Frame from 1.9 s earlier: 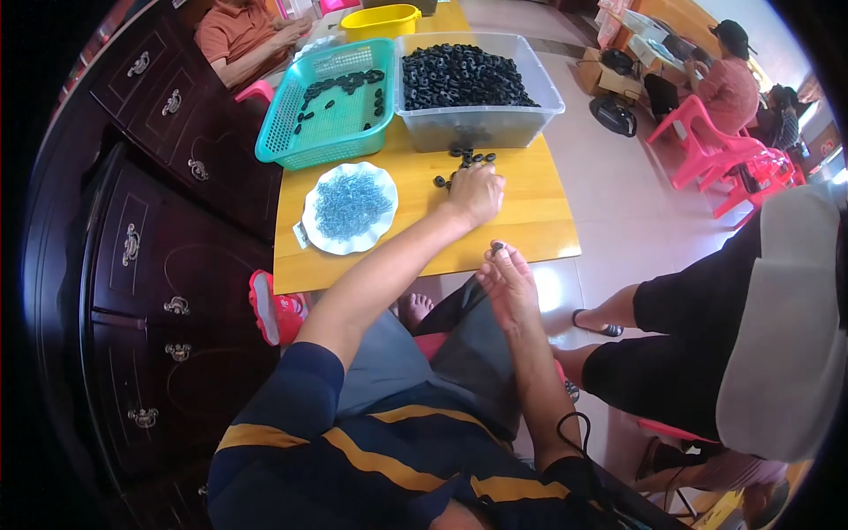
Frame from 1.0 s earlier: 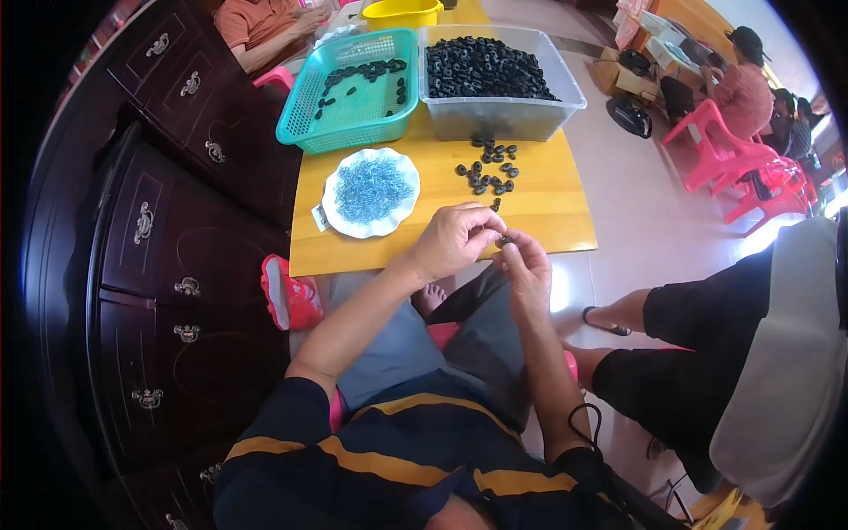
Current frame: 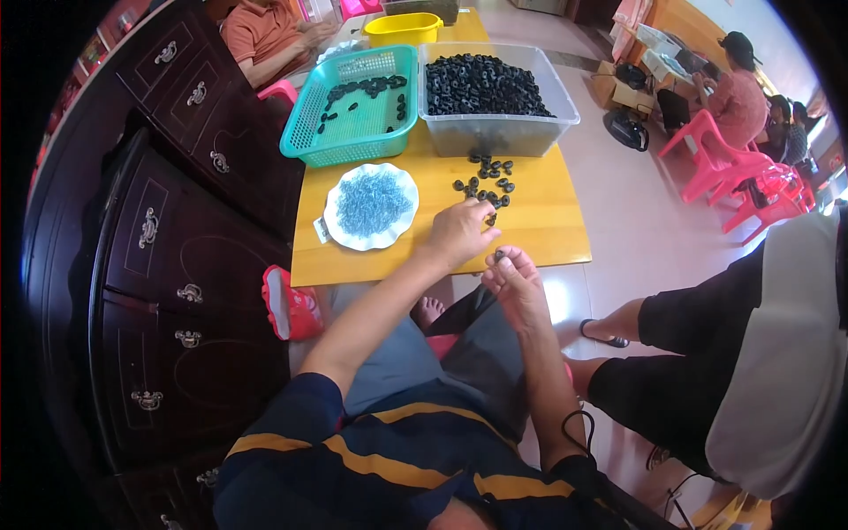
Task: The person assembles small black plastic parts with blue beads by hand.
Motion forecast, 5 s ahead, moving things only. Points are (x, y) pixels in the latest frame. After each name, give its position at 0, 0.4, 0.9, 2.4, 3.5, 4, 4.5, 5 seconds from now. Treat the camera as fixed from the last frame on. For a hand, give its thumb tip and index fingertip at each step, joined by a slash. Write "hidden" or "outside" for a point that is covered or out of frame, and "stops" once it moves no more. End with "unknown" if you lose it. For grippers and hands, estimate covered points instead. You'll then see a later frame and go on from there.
tiny black plastic insert: hidden hidden hidden (487, 257) (555, 229) (521, 231) (480, 234) (485, 254)
left hand: (497, 231)/(490, 216) (490, 227)/(484, 223) (472, 244)/(470, 242) (481, 255)/(485, 251) (543, 236)/(555, 213) (550, 235)/(548, 229) (475, 237)/(484, 229) (477, 252)/(485, 246)

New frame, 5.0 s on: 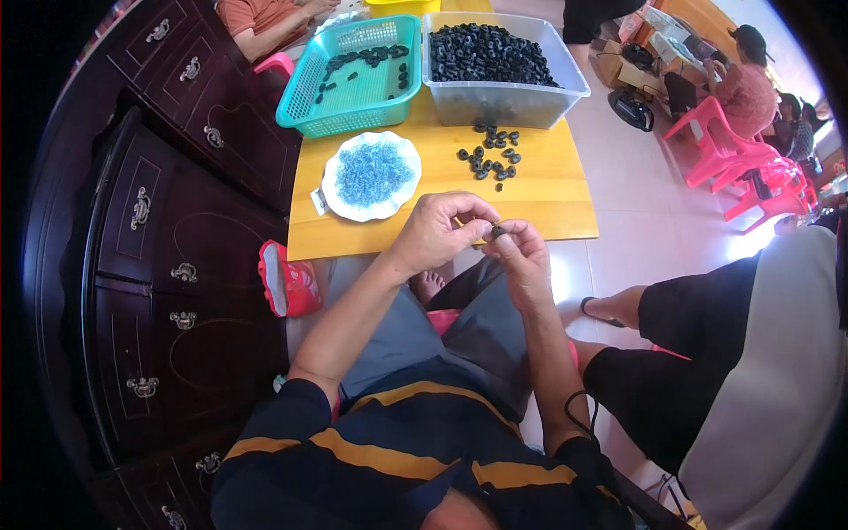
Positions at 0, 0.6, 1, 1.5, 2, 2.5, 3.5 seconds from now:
left hand: (484, 223)/(492, 217) (481, 228)/(485, 227) (493, 232)/(500, 228) (499, 244)/(513, 220) (495, 240)/(506, 223) (493, 242)/(502, 223) (495, 242)/(495, 220)

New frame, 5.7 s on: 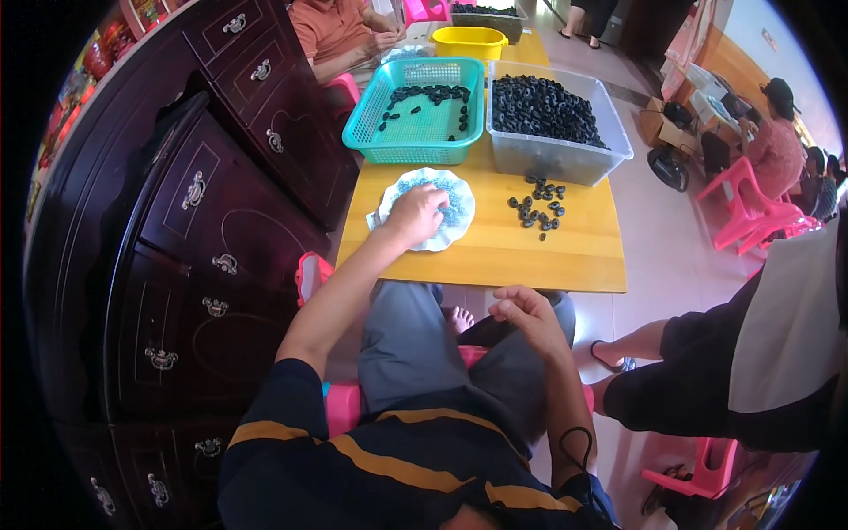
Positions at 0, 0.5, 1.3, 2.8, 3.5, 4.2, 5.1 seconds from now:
small translucent blue bead: hidden (395, 179) hidden (517, 287) hidden hidden hidden
left hand: (441, 216)/(444, 206) (398, 189)/(399, 178) (389, 206)/(390, 217) (516, 291)/(515, 281) (511, 300)/(511, 288) (509, 294)/(508, 285) (511, 290)/(513, 293)
right hand: (503, 304)/(496, 296) (503, 304)/(496, 297) (504, 304)/(497, 297) (527, 283)/(510, 287) (521, 288)/(514, 290) (519, 289)/(515, 287) (525, 286)/(520, 289)

